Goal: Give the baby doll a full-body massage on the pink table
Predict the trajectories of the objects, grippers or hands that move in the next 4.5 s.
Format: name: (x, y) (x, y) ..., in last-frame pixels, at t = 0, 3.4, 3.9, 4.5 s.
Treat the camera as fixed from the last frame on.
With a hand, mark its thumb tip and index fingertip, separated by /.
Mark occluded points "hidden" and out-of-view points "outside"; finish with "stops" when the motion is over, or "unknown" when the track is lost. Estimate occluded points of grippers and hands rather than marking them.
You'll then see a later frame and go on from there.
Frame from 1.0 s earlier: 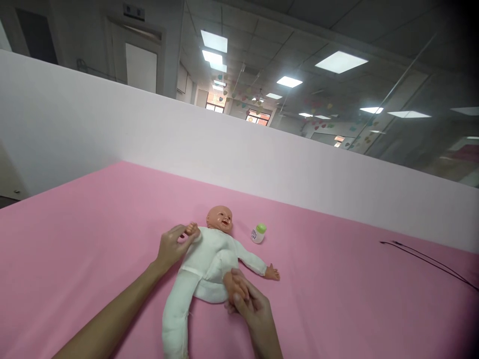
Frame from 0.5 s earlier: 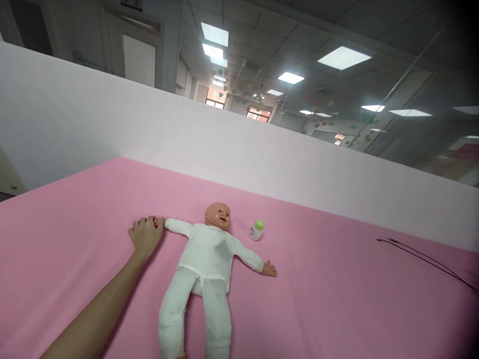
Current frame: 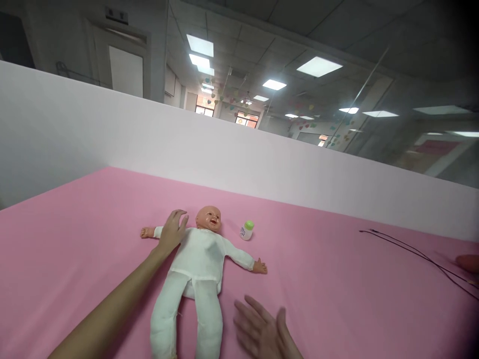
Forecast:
right hand: (280, 307)/(246, 301) (218, 241)/(219, 234) unknown

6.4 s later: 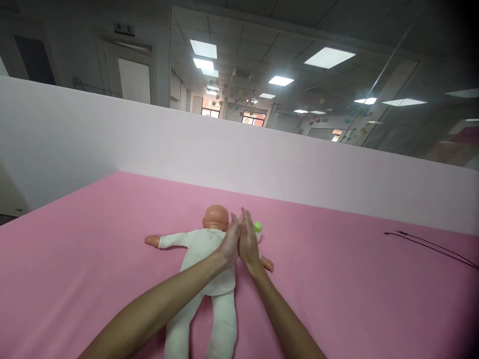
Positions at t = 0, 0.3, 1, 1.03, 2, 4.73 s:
right hand: (237, 225)/(238, 209) (215, 226)/(220, 206) (219, 239)/(216, 236) (219, 239)/(216, 236) (216, 249)/(212, 251) (220, 240)/(216, 244)

